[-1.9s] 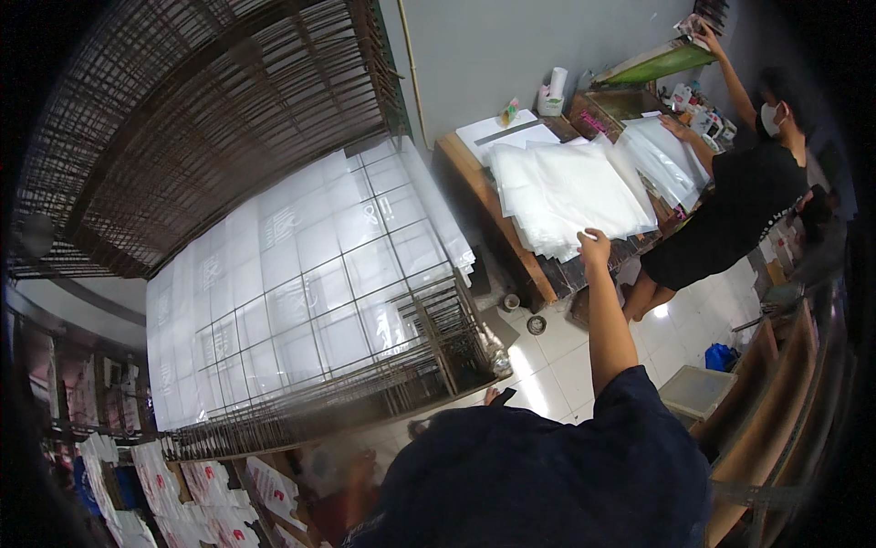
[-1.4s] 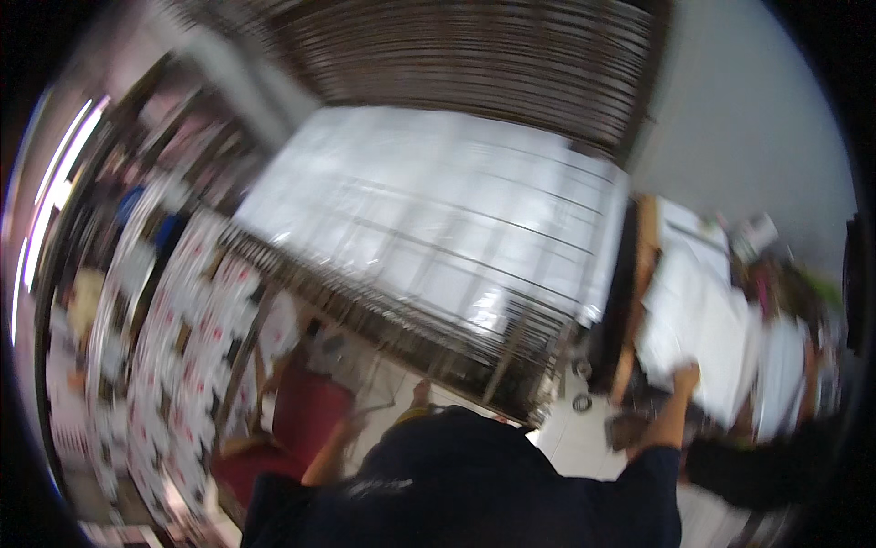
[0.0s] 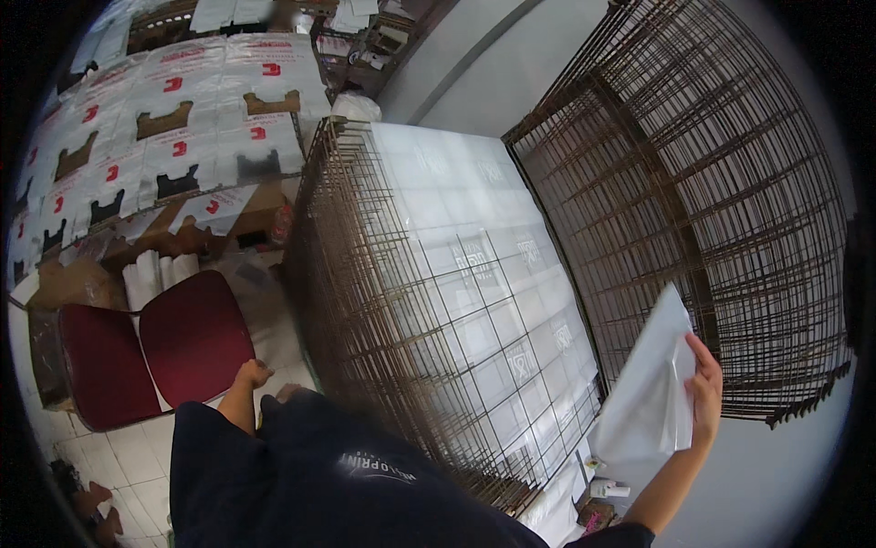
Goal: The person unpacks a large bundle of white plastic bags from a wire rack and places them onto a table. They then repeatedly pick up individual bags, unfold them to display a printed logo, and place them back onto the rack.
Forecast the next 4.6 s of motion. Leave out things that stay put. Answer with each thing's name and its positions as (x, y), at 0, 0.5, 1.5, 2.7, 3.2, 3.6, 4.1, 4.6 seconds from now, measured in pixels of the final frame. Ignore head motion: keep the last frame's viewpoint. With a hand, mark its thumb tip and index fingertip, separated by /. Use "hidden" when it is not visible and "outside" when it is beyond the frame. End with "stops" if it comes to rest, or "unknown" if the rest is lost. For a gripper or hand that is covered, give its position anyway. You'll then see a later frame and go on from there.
white plastic bag with logo: (650, 386) (533, 243) (475, 264) (474, 262) (483, 260) (484, 275) stops
white plastic bag with logo: hidden hidden hidden hidden hidden hidden (588, 534) (559, 522)
left hand: (272, 372)/(264, 370) (252, 350)/(246, 347) (260, 354)/(259, 350) (257, 350)/(254, 344) (277, 359)/(277, 354) (267, 376)/(264, 376) (294, 383)/(297, 375) (296, 384)/(289, 379)
right hand: (691, 385)/(691, 338) (682, 256)/(682, 194) (510, 343)/(528, 327) (486, 344)/(508, 332) (488, 331)/(503, 325) (481, 328)/(500, 322) (586, 495)/(592, 492) (526, 524)/(533, 525)

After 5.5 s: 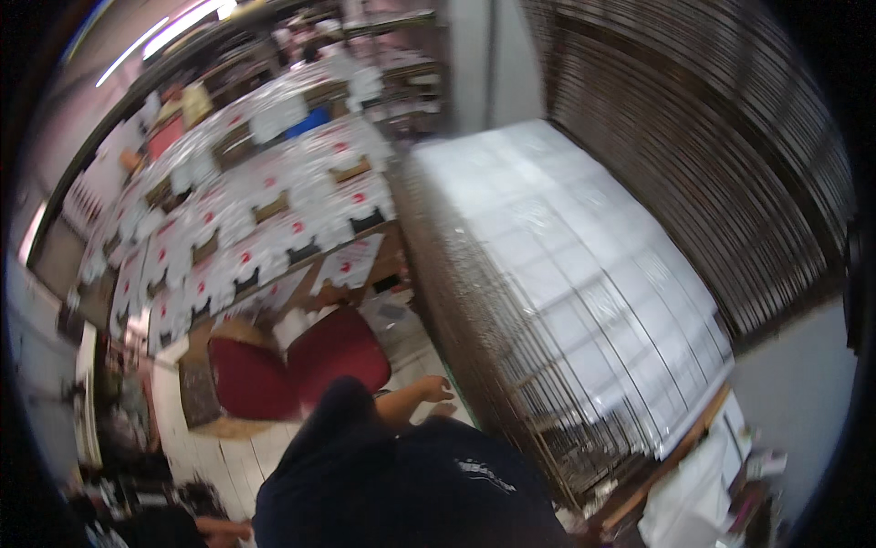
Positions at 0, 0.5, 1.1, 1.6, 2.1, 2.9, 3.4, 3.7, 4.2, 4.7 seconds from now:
white plastic bag with logo: (687, 500) (711, 379) (593, 153) (607, 304) (605, 305) stops
white plastic bag with logo: hidden hidden hidden hidden hidden hidden (700, 503) (700, 503) (691, 515) (699, 533)
left hand: (453, 398)/(446, 387) (385, 404)/(376, 401) (391, 373)/(390, 366) (408, 359)/(404, 357) (406, 359)/(403, 359) (399, 366)/(402, 361) (399, 357)/(398, 356) (409, 362)/(408, 359) (408, 332)/(406, 328) (641, 461)/(664, 434)
right hand: outside (791, 318)/(796, 281) (729, 186)/(732, 137) (642, 396)/(661, 373) (636, 400)/(655, 379) (633, 404)/(654, 384) (634, 414)/(655, 399) (687, 491)/(697, 489) (657, 521)/(666, 520) (671, 513)/(682, 508)

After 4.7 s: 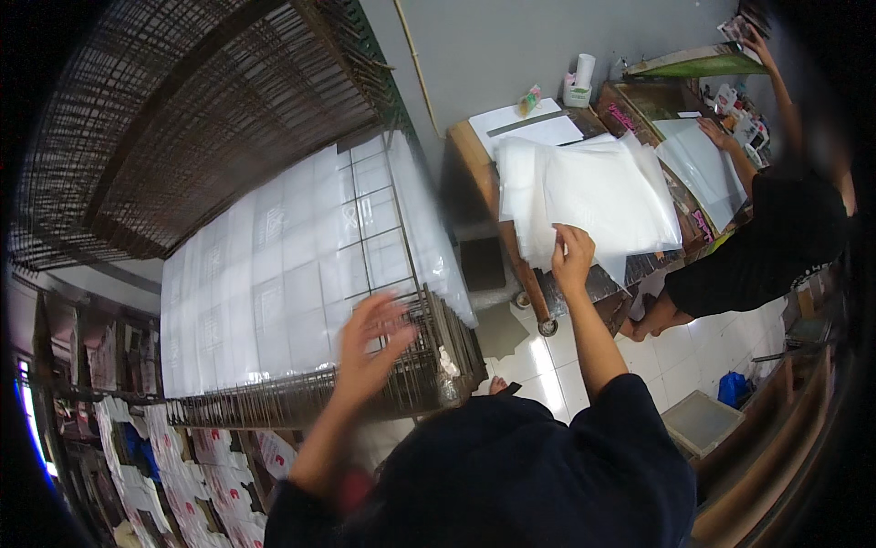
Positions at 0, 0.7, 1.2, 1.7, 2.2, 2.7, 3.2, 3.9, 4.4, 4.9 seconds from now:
white plastic bag with logo: (606, 203) (574, 290) (561, 349) (356, 135) (342, 201) (349, 217) (356, 211) (344, 207) stops
hinged wire rack shelf: hidden hidden hidden hidden hidden hidden hidden hidden (175, 114) (147, 104)
left hand: (407, 332)/(389, 292) (544, 282)/(548, 281) (490, 289)/(506, 275) (207, 190)/(232, 153) (305, 276)/(294, 253) (315, 283)/(303, 267) (289, 271)/(272, 264) (218, 234)/(201, 225) unknown
right hand: (559, 241)/(557, 227) (594, 392)/(543, 379) (650, 386)/(645, 332) (526, 101)/(492, 41) (439, 251)/(440, 219) (446, 251)/(450, 222) (453, 247)/(452, 227) (460, 247)/(473, 227) (582, 249)/(595, 234) (582, 242)/(582, 233)

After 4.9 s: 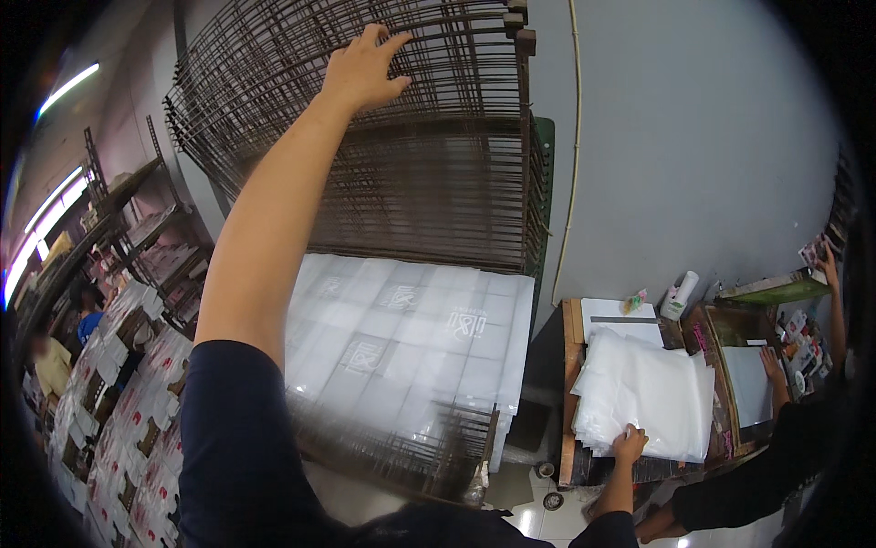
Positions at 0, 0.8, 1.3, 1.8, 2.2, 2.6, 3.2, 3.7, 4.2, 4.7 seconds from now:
white plastic bag with logo: (650, 397) (651, 402) (658, 416) (659, 387) (375, 269) (226, 294) (239, 277) (301, 275) (305, 276) (302, 269)
hinged wire rack shelf: (383, 144) (381, 144) (367, 204) (368, 335) (377, 338) stops
left hand: (403, 80)/(405, 34) (400, 81)/(366, 40) (343, 153)/(322, 170) (376, 463)/(352, 451) (392, 487)/(385, 472) (269, 431)/(258, 423) outside (284, 529)/(286, 530) stops
right hand: (625, 435)/(628, 428) (627, 446)/(628, 442) (672, 443)/(677, 439) (696, 337)/(705, 291) (363, 280)/(345, 231) (168, 284)/(155, 281) (262, 248)/(258, 229) (316, 288)/(328, 273) (321, 290)/(330, 278) (306, 281)/(314, 263)

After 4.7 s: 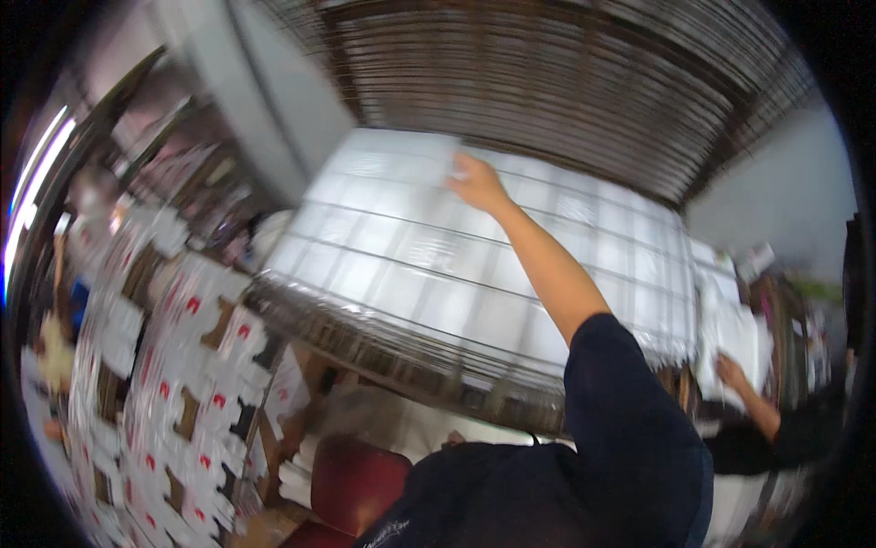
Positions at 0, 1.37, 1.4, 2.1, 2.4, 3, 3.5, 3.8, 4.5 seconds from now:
white plastic bag with logo: (732, 342) (750, 351) (749, 359) (740, 285) (500, 328) (417, 157) (474, 176) (472, 176) (467, 182)
left hand: (377, 489)/(377, 487) (449, 482)/(441, 475) (454, 480)/(444, 473) (425, 408)/(374, 392) (434, 397)/(404, 368) (445, 389)/(415, 369) (445, 395)/(416, 373) (443, 396)/(416, 374) (436, 397)/(409, 373)
right hand: (445, 181)/(451, 156) (749, 367)/(751, 362) (755, 365)/(758, 361) (766, 227)/(735, 160) (648, 244)/(515, 147) (562, 134)/(538, 89) (553, 200)/(554, 182) (545, 195)/(547, 179) (546, 197)/(554, 178)

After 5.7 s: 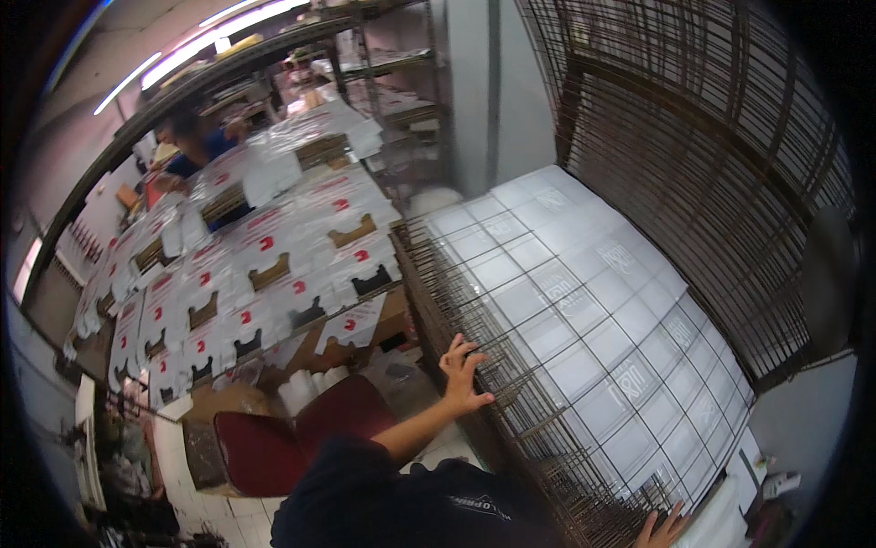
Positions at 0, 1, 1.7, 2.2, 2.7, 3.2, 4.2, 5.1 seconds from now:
left hand: (498, 397)/(484, 356) (520, 430)/(508, 406) (510, 413)/(496, 390) (512, 412)/(499, 393) (511, 411)/(502, 394) (512, 412)/(501, 395) (516, 418)/(505, 399) (517, 417)/(505, 401)
right hand: (651, 515)/(677, 508) (622, 519)/(655, 496) (616, 518)/(649, 496) stops

